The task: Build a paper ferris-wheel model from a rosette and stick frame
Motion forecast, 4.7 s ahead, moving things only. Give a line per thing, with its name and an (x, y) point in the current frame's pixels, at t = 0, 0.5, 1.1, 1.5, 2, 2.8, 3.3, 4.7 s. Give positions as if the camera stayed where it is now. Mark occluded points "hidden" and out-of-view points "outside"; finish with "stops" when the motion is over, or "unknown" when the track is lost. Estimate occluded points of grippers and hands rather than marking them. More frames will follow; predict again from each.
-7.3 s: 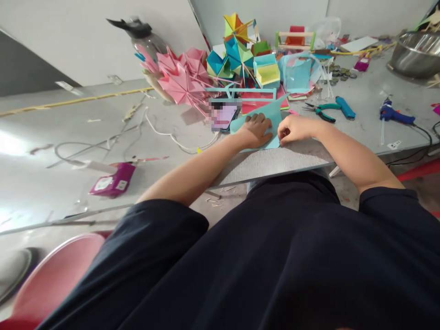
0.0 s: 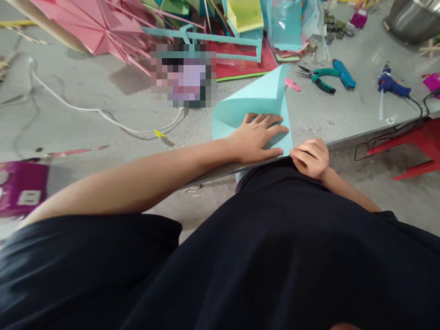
light blue paper sheet: (253, 110) (255, 108) (252, 100) (249, 98) (250, 107) stops

